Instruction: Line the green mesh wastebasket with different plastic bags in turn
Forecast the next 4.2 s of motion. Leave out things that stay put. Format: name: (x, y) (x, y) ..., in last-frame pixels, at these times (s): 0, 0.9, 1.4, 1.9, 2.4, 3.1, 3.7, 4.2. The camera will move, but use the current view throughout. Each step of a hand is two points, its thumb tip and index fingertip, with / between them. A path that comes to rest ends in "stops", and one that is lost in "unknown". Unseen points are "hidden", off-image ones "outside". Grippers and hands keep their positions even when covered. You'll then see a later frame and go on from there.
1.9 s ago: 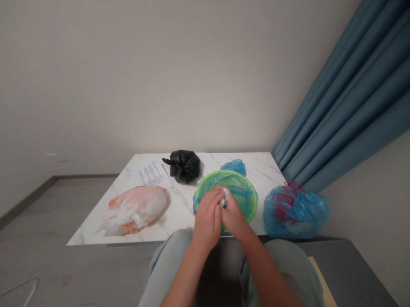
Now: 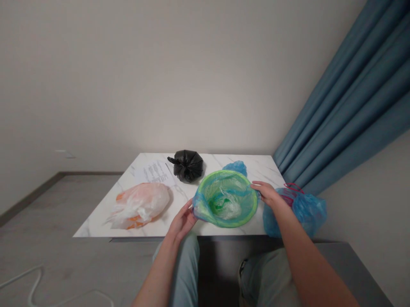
green mesh wastebasket: (227, 199) (229, 205) (228, 204) (230, 204) (230, 205) (231, 209) (228, 207) (226, 206)
blue liner bag with red drawstring: (226, 200) (228, 207) (228, 207) (228, 204) (228, 205) (229, 210) (226, 208) (224, 206)
left hand: (189, 204)/(196, 200) (203, 225)/(207, 224) (202, 195)/(203, 199) (200, 197)/(197, 195) (196, 196)/(193, 194) (207, 191)/(208, 200) (202, 196)/(199, 198) (200, 182)/(200, 188)
right hand: (250, 186)/(251, 183) (255, 176)/(254, 174) (256, 195)/(255, 197) (248, 192)/(247, 192) (249, 189)/(250, 189) (253, 189)/(253, 188) (242, 182)/(240, 177) (262, 197)/(260, 198)

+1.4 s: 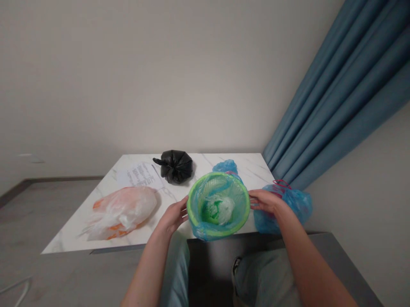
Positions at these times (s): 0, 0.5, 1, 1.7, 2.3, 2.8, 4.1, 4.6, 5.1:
left hand: (190, 197)/(192, 201) (188, 199)/(185, 197) (183, 198)/(181, 197) (195, 192)/(198, 202) (190, 198)/(187, 201) (188, 183)/(189, 190) (192, 188)/(188, 193) (181, 190)/(178, 202) (187, 193)/(188, 198)
right hand: (246, 194)/(245, 195) (238, 191)/(237, 191) (239, 188)/(240, 187) (243, 188)/(243, 187) (232, 181)/(230, 176) (252, 195)/(250, 197) (243, 187)/(244, 184) (243, 180)/(243, 179) (242, 195)/(242, 198)

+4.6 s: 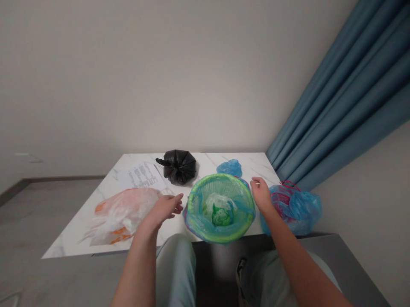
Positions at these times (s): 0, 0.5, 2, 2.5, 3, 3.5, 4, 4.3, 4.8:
green mesh wastebasket: (220, 208) (221, 208) (221, 205) (222, 205) (225, 207) (209, 207) stops
blue liner bag with red drawstring: (220, 209) (220, 208) (221, 205) (222, 205) (226, 206) (223, 204) (214, 205) (213, 206) (206, 208)
left hand: (188, 193)/(184, 205) (194, 196)/(195, 200) (195, 214)/(196, 218) (192, 214)/(193, 213) (200, 218)/(200, 215) (194, 212)/(193, 217) (181, 215)/(180, 215) (182, 212)/(179, 211) (174, 207)/(173, 205)
right hand: (252, 182)/(250, 181) (250, 198)/(250, 201) (237, 181)/(238, 183) (241, 184)/(239, 185) (242, 184)/(241, 185) (248, 172)/(245, 175) (245, 172)/(245, 177) (241, 184)/(244, 188) (234, 184)/(234, 191)

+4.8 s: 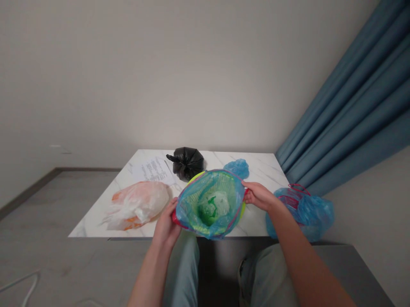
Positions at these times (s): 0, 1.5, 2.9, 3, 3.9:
left hand: (181, 201)/(180, 199) (174, 201)/(172, 211) (162, 198)/(163, 201) (167, 200)/(164, 193) (162, 202)/(154, 197)
right hand: (240, 183)/(239, 190) (259, 170)/(254, 166) (259, 170)/(260, 171) (259, 169)/(255, 172) (255, 169)/(254, 169)

